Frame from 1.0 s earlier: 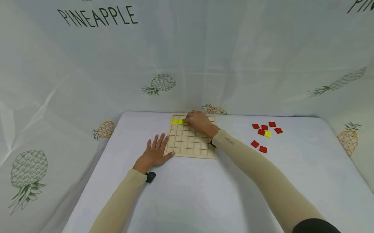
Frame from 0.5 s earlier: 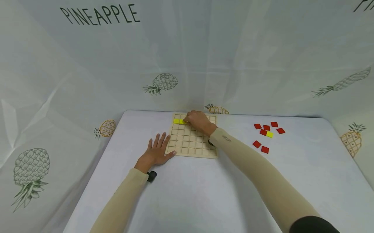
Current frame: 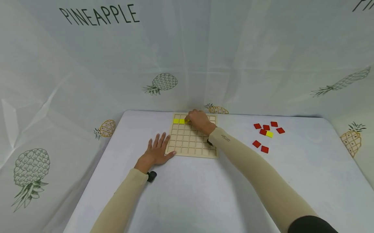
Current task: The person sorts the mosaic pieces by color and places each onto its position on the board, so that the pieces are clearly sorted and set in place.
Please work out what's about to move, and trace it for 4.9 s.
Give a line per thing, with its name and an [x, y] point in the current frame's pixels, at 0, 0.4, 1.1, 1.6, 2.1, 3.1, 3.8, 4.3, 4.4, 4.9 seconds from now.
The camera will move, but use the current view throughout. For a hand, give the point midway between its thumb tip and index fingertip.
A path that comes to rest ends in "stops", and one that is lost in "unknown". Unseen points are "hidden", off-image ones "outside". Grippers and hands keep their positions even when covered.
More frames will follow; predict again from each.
right hand: [187, 123] [189, 124] [196, 125] [205, 125] [211, 127] [229, 129] [245, 133] [257, 135] [259, 135] [270, 136]

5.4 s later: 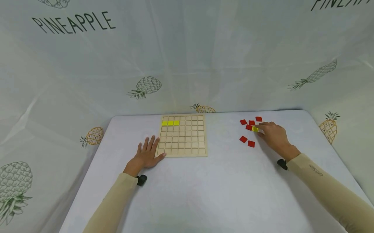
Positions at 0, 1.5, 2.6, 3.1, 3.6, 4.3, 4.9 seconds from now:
yellow square tile: [255, 129] [254, 129] [249, 127] [243, 126] [236, 125] [226, 125] [219, 125]
right hand: [261, 132] [258, 131] [253, 130] [248, 129] [239, 128] [229, 127] [221, 126]

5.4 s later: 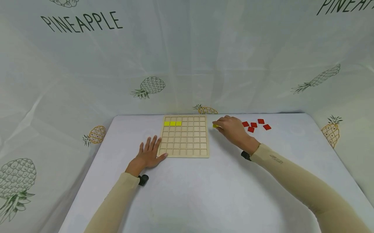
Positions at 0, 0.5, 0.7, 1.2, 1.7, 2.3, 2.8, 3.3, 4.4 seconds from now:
yellow square tile: [215, 126] [210, 125] [207, 125] [201, 125] [194, 124] [189, 123] [186, 122] stops
right hand: [216, 127] [211, 126] [208, 126] [202, 126] [195, 126] [189, 123] [185, 123] stops

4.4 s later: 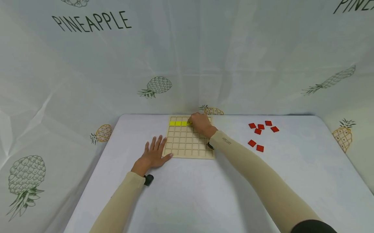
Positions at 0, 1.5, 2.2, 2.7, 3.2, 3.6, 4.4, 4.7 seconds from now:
right hand: [190, 123] [208, 129] [230, 135] [244, 140] [257, 145] [262, 148] stops

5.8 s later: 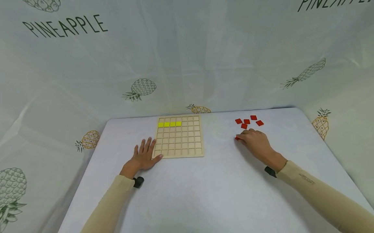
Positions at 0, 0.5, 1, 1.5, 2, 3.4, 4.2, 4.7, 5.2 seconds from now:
red square tile: [237, 138] [228, 136] [215, 134] [204, 134] [194, 133] [165, 130] [158, 129] stops
right hand: [242, 141] [231, 137] [217, 135] [205, 134] [195, 134] [166, 131] [159, 130] stops

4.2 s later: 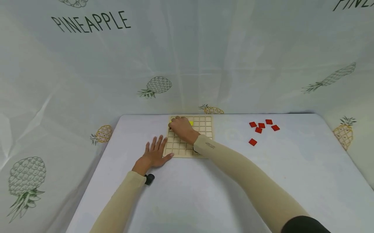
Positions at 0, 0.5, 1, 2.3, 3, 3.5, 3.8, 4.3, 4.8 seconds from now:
right hand: [171, 129] [169, 129] [171, 128] [175, 136] [193, 140] [212, 141] [223, 142] [245, 144] [256, 145]

